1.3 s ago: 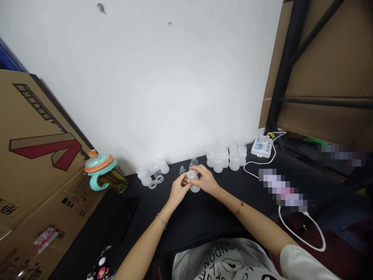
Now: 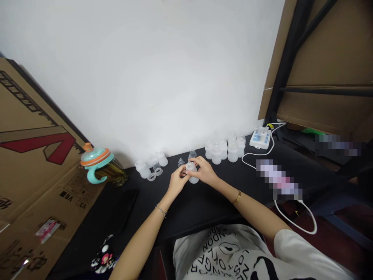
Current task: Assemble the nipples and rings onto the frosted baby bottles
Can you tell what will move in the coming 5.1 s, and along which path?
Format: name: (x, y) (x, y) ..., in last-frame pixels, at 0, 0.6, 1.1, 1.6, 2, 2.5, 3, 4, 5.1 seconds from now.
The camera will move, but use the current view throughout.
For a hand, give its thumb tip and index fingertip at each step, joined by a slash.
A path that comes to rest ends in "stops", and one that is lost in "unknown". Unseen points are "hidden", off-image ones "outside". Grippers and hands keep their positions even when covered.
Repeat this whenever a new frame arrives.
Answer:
right hand: (187, 172)/(187, 161) (187, 172)/(187, 161) (186, 173)/(187, 161) (187, 173)/(187, 159) (187, 172)/(187, 160) (189, 167)/(190, 160) (194, 159)/(192, 157) stops

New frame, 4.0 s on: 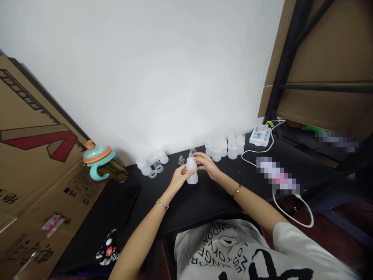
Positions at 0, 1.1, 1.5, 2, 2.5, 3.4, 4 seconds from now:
left hand: (195, 171)/(194, 165) (193, 169)/(196, 167) (191, 168)/(195, 167) (193, 168)/(195, 166) (190, 167)/(195, 167) (187, 168)/(196, 169) (191, 169)/(194, 167)
right hand: (194, 158)/(193, 155) (193, 157)/(192, 154) (193, 158)/(192, 156) (193, 157)/(192, 156) (193, 158)/(192, 157) (192, 158)/(189, 163) (192, 158)/(189, 161)

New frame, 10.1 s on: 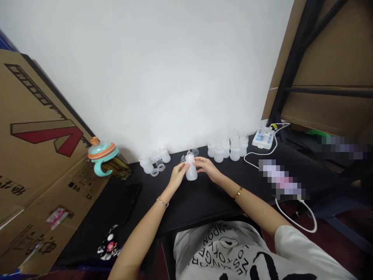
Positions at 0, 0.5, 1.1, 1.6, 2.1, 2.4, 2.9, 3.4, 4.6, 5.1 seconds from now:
frosted baby bottle with ring and nipple: (191, 167) (192, 166) (205, 153) (205, 159) stops
left hand: (190, 164)/(193, 164) (191, 165)/(192, 163) (194, 169)/(191, 160) (193, 169)/(193, 168) (194, 171)/(194, 170) (193, 171)/(194, 170) (191, 175)/(191, 179) (192, 178)/(191, 181) (161, 164)/(161, 157) (162, 164)/(163, 160)
right hand: (192, 163)/(191, 160) (192, 164)/(191, 159) (204, 150)/(206, 140) (200, 158)/(201, 149) (200, 158)/(200, 148) (200, 153)/(202, 144) (195, 174)/(195, 177) (195, 177)/(195, 179) stops

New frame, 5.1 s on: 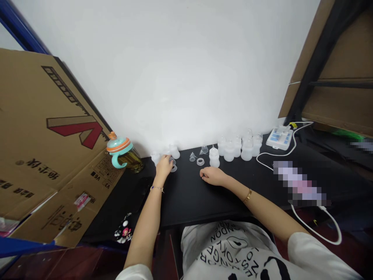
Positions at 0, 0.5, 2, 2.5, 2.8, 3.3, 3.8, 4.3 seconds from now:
clear plastic bottle cap: (173, 162) (178, 164) (198, 168) (198, 164) (197, 161) (194, 159) stops
left hand: (171, 160)/(172, 156) (179, 162)/(178, 158) (196, 161)/(195, 161) (203, 170)/(201, 157) (200, 166)/(195, 154) (198, 164)/(193, 153) (195, 162)/(189, 151) (195, 161)/(189, 151)
right hand: (204, 177)/(202, 178) (204, 178)/(201, 178) (200, 168)/(200, 173) (201, 165)/(202, 173) (201, 162)/(200, 159) (208, 158)/(215, 145) (207, 151)/(207, 153) (204, 154)/(204, 158)

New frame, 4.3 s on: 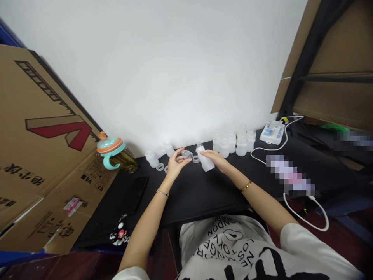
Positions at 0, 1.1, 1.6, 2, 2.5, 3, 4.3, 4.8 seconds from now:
frosted baby bottle with ring and nipple: (205, 159) (202, 167) stops
right hand: (199, 151)/(199, 155) (193, 162)/(195, 166) (193, 163)/(195, 167) (193, 163)/(195, 167) (193, 162)/(195, 166) (194, 159)/(194, 157) (194, 159)/(193, 157) (193, 163)/(192, 154)

